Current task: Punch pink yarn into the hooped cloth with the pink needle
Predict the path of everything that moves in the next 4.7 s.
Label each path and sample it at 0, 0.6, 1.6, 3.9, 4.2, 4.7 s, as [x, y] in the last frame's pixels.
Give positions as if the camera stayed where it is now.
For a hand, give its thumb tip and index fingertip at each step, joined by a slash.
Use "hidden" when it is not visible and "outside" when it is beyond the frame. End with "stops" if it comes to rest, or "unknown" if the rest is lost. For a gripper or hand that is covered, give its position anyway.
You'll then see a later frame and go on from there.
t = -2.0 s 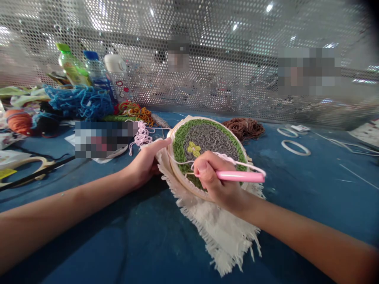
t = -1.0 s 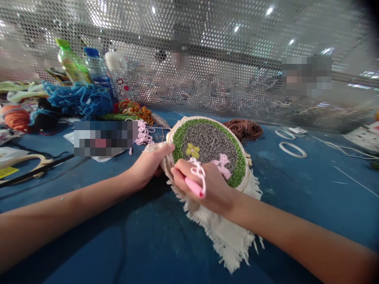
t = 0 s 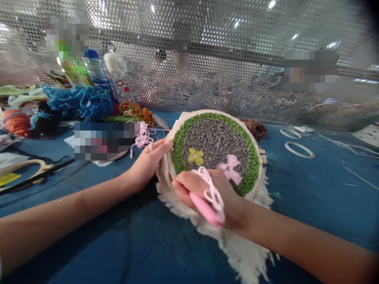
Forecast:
embroidery hoop with stitched cloth: [213, 159] [205, 167] [207, 163] [213, 159] [207, 165] [208, 163]
pink punch needle: [241, 191] [244, 191] [221, 247] [206, 197] [239, 172] [239, 187]
left hand: [176, 144]/[179, 147] [173, 143]/[181, 149] [172, 142]/[180, 147] [176, 148]/[175, 161] [178, 148]/[174, 163] [178, 148]/[168, 164]

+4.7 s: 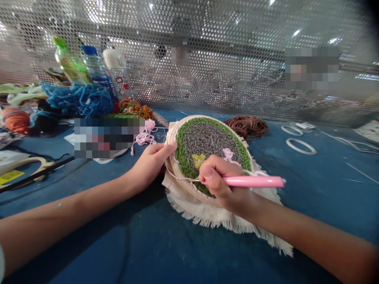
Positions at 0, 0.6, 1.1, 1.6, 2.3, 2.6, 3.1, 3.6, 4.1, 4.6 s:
embroidery hoop with stitched cloth: [210, 159] [214, 169] [214, 169] [214, 169] [214, 169] [214, 169] [214, 169] [214, 164] stops
pink punch needle: [243, 181] [212, 175] [213, 174] [211, 169] [209, 166] [209, 166] [210, 166] [232, 157] [243, 174] [241, 171]
pink yarn: [146, 133] [147, 134] [154, 125] [152, 134] [148, 134] stops
left hand: [180, 144]/[170, 160] [178, 164]/[155, 181] [166, 151]/[163, 155] [175, 180]/[174, 184] [134, 111]/[131, 110] [109, 103]/[104, 105] [178, 193]/[169, 218] [186, 151]/[171, 162] [183, 157]/[172, 163] [185, 157]/[173, 167]
right hand: [201, 173]/[205, 184] [186, 176]/[197, 187] [188, 177]/[195, 188] [186, 173]/[200, 185] [186, 174]/[203, 183] [186, 175]/[201, 185] [186, 172]/[198, 186] [199, 155]/[204, 175] [205, 164]/[206, 182] [203, 164]/[206, 181]

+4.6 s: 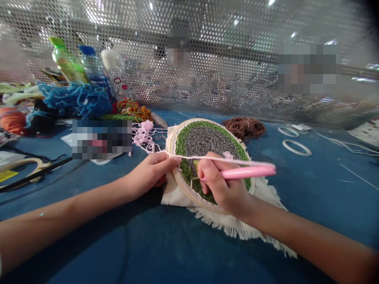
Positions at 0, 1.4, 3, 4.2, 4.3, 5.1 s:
embroidery hoop with stitched cloth: [211, 164] [211, 166] [219, 168] [220, 168] [222, 166] [215, 173]
pink punch needle: [237, 174] [232, 177] [198, 180] [222, 216] [192, 188] [242, 206]
left hand: [182, 159]/[170, 168] [179, 153]/[168, 162] [183, 162]/[174, 174] [184, 162]/[169, 175] [182, 165]/[169, 179] [181, 156]/[165, 169]
right hand: [200, 166]/[203, 183] [191, 173]/[196, 186] [176, 180]/[186, 189] [181, 187]/[188, 196] [177, 185]/[179, 187] [189, 188]/[199, 202]

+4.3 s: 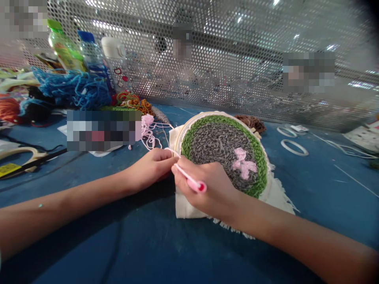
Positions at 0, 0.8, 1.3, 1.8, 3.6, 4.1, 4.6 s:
embroidery hoop with stitched cloth: [223, 162] [216, 168] [221, 167] [217, 169] [222, 168] [221, 172] [217, 175]
pink punch needle: [193, 181] [245, 199] [191, 185] [255, 196] [217, 204] [224, 179] [249, 213]
left hand: [184, 159]/[170, 173] [183, 150]/[166, 163] [184, 155]/[167, 167] [184, 154]/[167, 165] [185, 157]/[169, 170] [183, 154]/[171, 166] [178, 148]/[169, 155]
right hand: [178, 178]/[180, 180] [192, 181]/[201, 195] [174, 181]/[180, 187] [200, 177]/[209, 195] [182, 175]/[191, 186] [190, 166]/[201, 183] [196, 183]/[205, 202]

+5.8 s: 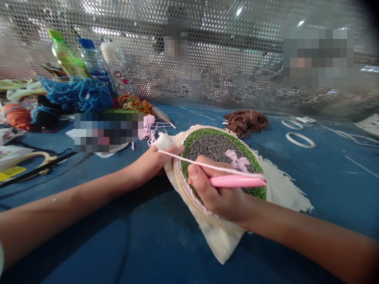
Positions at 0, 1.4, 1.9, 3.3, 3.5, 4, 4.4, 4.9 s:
embroidery hoop with stitched cloth: [221, 174] [222, 180] [210, 147] [208, 148] [208, 146] [212, 146] [209, 149] [209, 151]
pink punch needle: [230, 181] [208, 150] [237, 143] [242, 158] [234, 162] [199, 161] [216, 153] [222, 149]
left hand: [186, 149]/[180, 156] [180, 157]/[178, 168] [181, 149]/[174, 162] [178, 143]/[171, 152] [178, 144]/[170, 152] [181, 147]/[174, 154] stops
right hand: [188, 172]/[197, 187] [182, 158]/[190, 174] [207, 143]/[209, 160] [204, 154]/[209, 171] [196, 162]/[205, 172] [179, 166]/[188, 172] [186, 157]/[200, 168] [188, 162]/[197, 162]

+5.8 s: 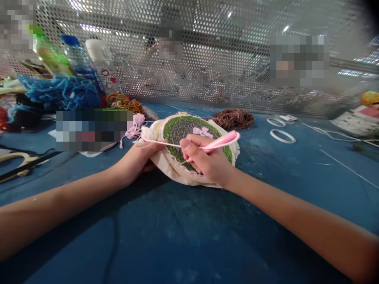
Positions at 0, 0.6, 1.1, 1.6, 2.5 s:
pink punch needle: [213, 145] [216, 155] [193, 156] [220, 157] [213, 161]
left hand: [166, 144]/[161, 153] [162, 141]/[157, 150] [166, 146]/[159, 155] [165, 141]/[160, 149] [162, 138]/[164, 142]
right hand: [181, 144]/[191, 161] [181, 153]/[186, 163] [161, 166]/[176, 166] [184, 151]/[189, 166] [174, 157]/[187, 170]

